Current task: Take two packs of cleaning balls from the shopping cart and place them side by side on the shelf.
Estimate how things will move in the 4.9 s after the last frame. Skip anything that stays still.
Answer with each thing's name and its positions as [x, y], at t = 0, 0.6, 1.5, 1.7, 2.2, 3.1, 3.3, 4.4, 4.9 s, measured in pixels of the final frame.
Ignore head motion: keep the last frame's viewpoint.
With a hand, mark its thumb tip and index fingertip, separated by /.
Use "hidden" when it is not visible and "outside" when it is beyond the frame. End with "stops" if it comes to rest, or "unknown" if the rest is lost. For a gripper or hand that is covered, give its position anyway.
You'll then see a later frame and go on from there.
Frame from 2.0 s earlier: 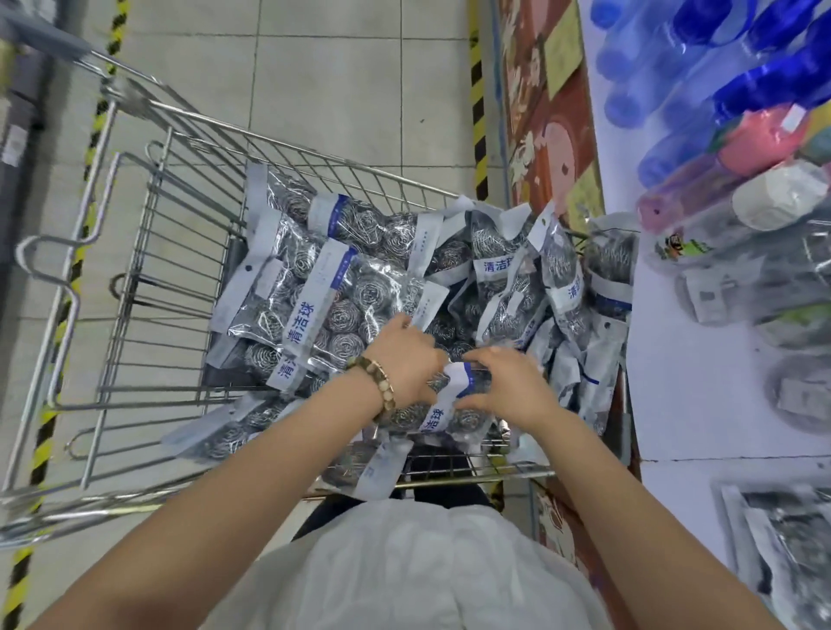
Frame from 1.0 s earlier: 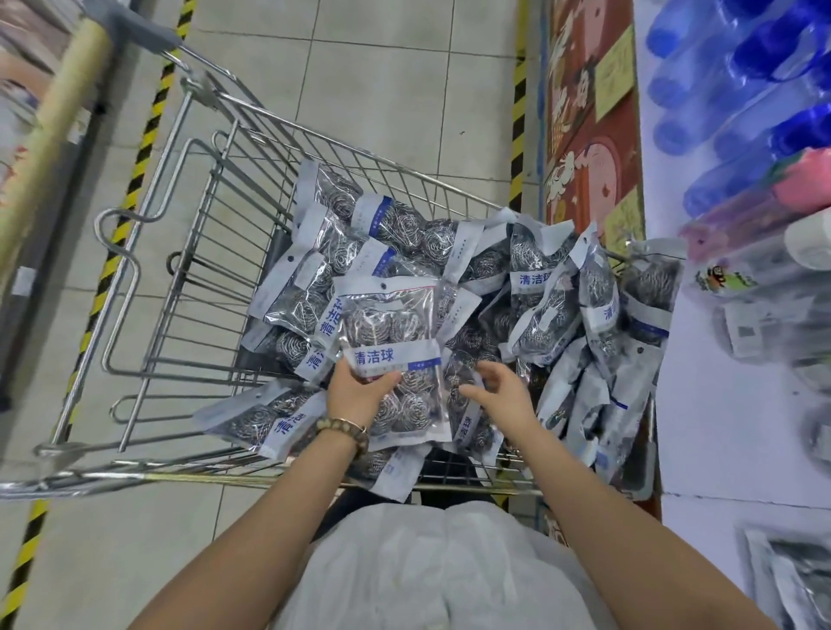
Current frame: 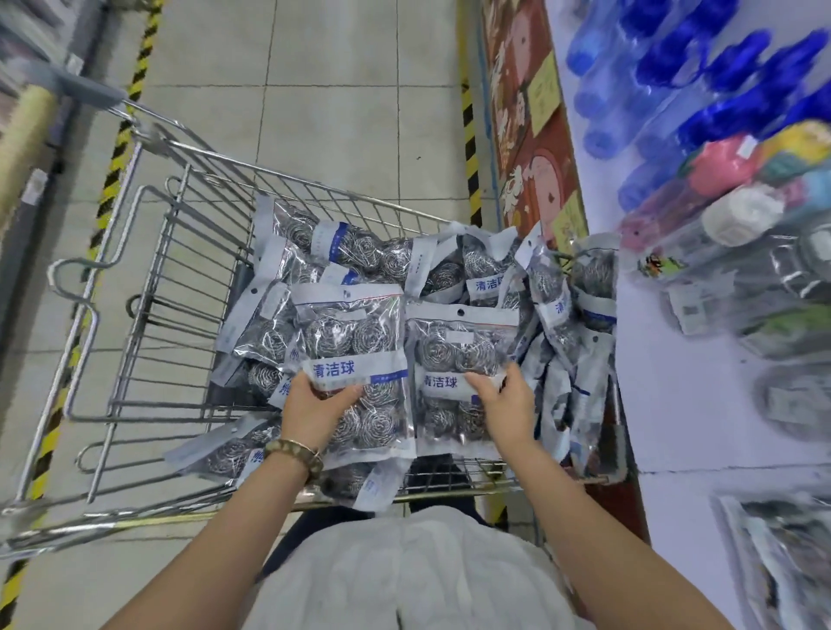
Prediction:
small pack of steel cleaning balls: [353, 374] [406, 391] outside outside outside outside outside outside outside
small pack of steel cleaning balls: [461, 379] [519, 456] outside outside outside outside outside outside outside
left hand: [363, 387]/[338, 374] [405, 408]/[386, 385] outside outside outside outside outside outside outside
right hand: [466, 369]/[490, 368] [549, 445]/[549, 474] outside outside outside outside outside outside outside

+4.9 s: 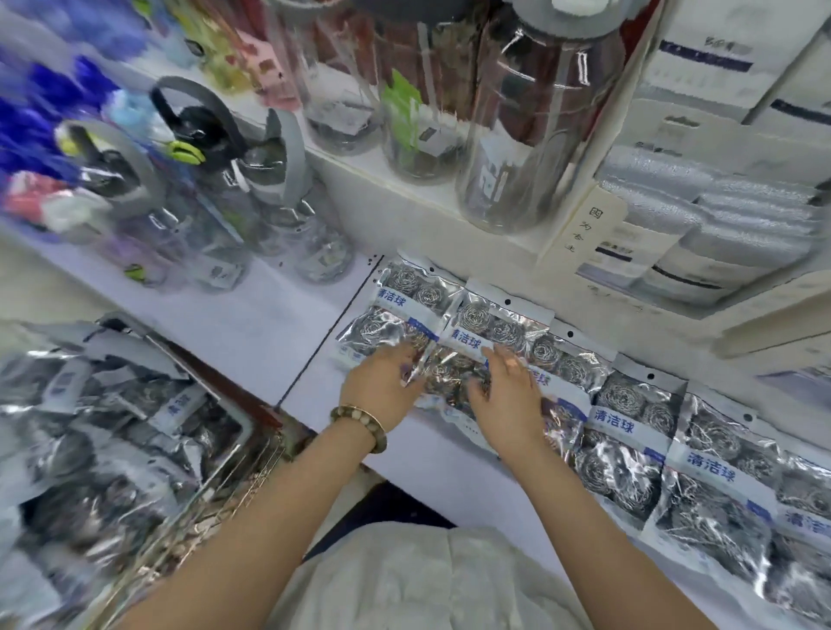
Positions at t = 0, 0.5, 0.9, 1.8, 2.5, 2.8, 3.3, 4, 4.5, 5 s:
left hand: [422, 371]/[415, 344] [237, 475]/[219, 451] [56, 606]/[44, 581] outside outside outside outside outside outside outside
right hand: [470, 376]/[481, 345] [319, 429]/[311, 394] [165, 508]/[152, 474] outside outside outside outside outside outside outside

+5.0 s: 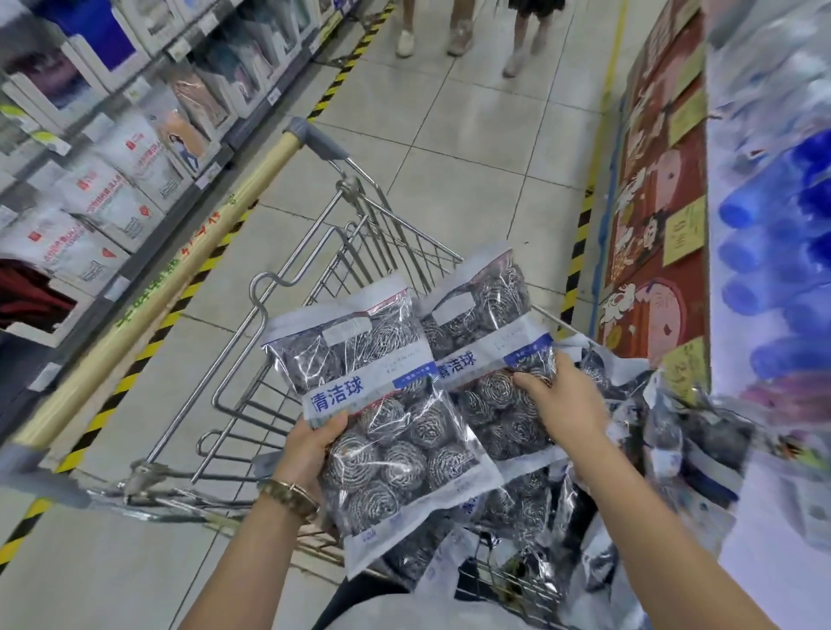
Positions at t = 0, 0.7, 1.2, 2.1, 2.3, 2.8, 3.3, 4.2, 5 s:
large pack of steel cleaning balls: [380, 416] [465, 440] [507, 517] outside outside hidden hidden hidden hidden
large pack of steel cleaning balls: [493, 364] [654, 453] outside outside hidden hidden hidden hidden hidden
left hand: [351, 416]/[349, 403] [431, 414]/[433, 411] [480, 474]/[473, 484] outside outside unknown
right hand: [513, 368]/[545, 366] [688, 473]/[707, 496] outside outside unknown

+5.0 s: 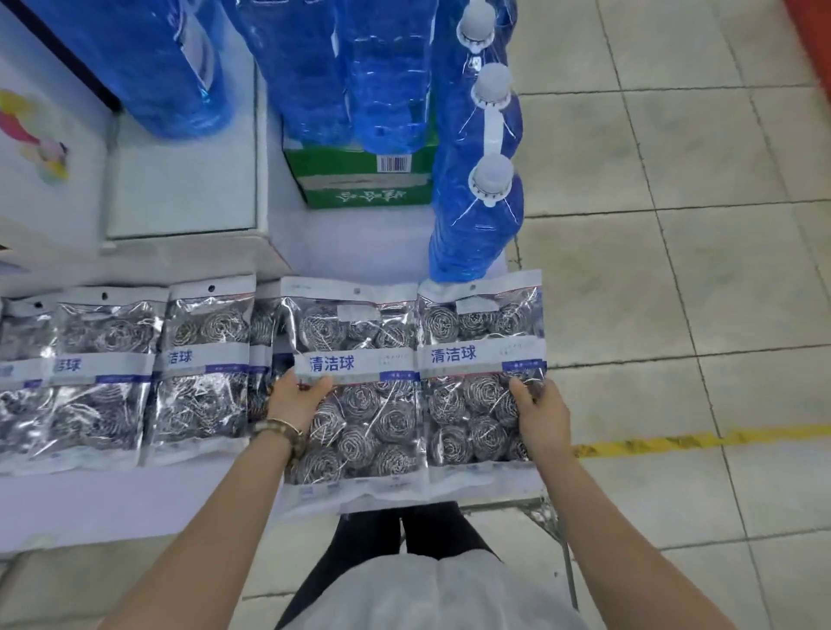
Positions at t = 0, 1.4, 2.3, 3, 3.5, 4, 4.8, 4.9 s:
large pack of steel cleaning balls: [483, 379] [478, 358] [478, 358] [478, 358] hidden hidden hidden hidden
left hand: [334, 376]/[328, 378] [418, 423]/[390, 362] [317, 414]/[309, 390] outside outside outside outside outside
right hand: [511, 378]/[526, 395] [434, 394]/[463, 339] [360, 390]/[355, 343] outside outside outside outside outside

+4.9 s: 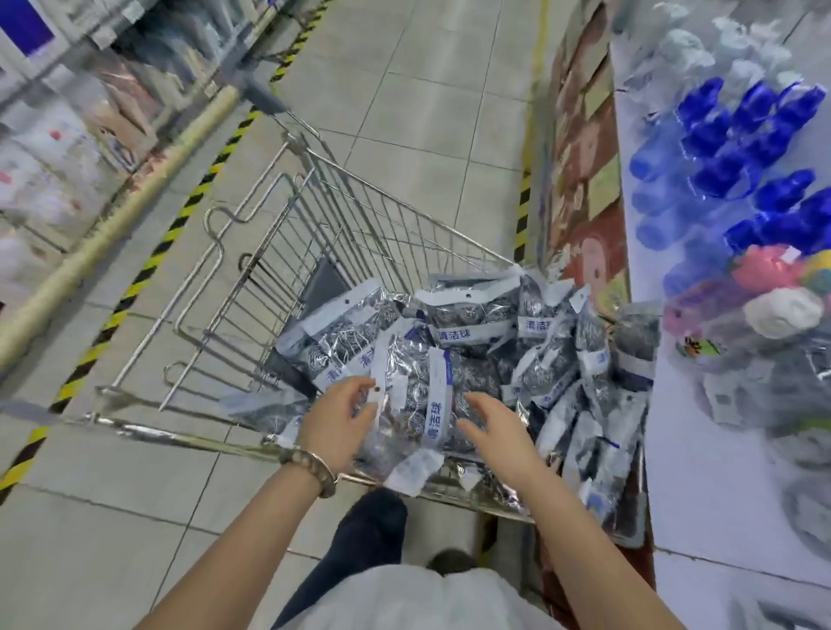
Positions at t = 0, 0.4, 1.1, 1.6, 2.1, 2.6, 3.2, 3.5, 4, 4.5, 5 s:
large pack of steel cleaning balls: [435, 394] [426, 395] [431, 409] [420, 329] [362, 322] [309, 365] [312, 362] [315, 346] [387, 324] [491, 399] [585, 572]
large pack of steel cleaning balls: [353, 344] [353, 344] [353, 344] [353, 344] [373, 346] [394, 348] [401, 361] [419, 329] [522, 364] [617, 523] outside
left hand: [374, 398]/[375, 379] [360, 370]/[359, 361] [348, 375]/[349, 367] [325, 359]/[326, 352] [348, 349]/[321, 325] [305, 383]/[286, 373] [303, 381]/[288, 369] [296, 366]/[287, 357] [349, 348]/[351, 317] [449, 404]/[459, 382] [579, 547]/[571, 524]
right hand: [457, 418]/[463, 390] [422, 363]/[432, 340] [413, 386]/[431, 373] [435, 297]/[452, 307] [394, 270]/[394, 290] [383, 331]/[398, 329] [373, 348]/[400, 341] [414, 308]/[445, 312] [541, 338]/[559, 356] [667, 531]/[651, 550] outside

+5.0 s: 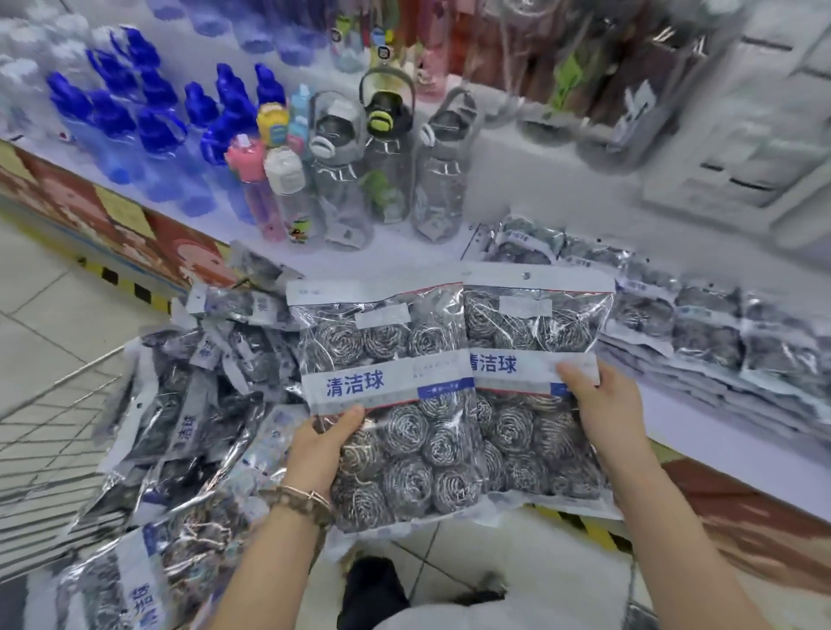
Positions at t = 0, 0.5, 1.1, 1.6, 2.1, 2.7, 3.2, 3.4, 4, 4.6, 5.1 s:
large pack of steel cleaning balls: [392, 403] [616, 449] [790, 468] outside outside outside outside outside outside outside outside
large pack of steel cleaning balls: [535, 387] [803, 474] outside outside outside outside outside outside outside stops
left hand: [363, 405]/[352, 403] [586, 441]/[581, 428] [772, 437]/[753, 439] outside outside outside outside outside outside outside outside
right hand: [563, 360]/[562, 377] outside/[818, 477] outside outside outside outside outside outside outside outside outside

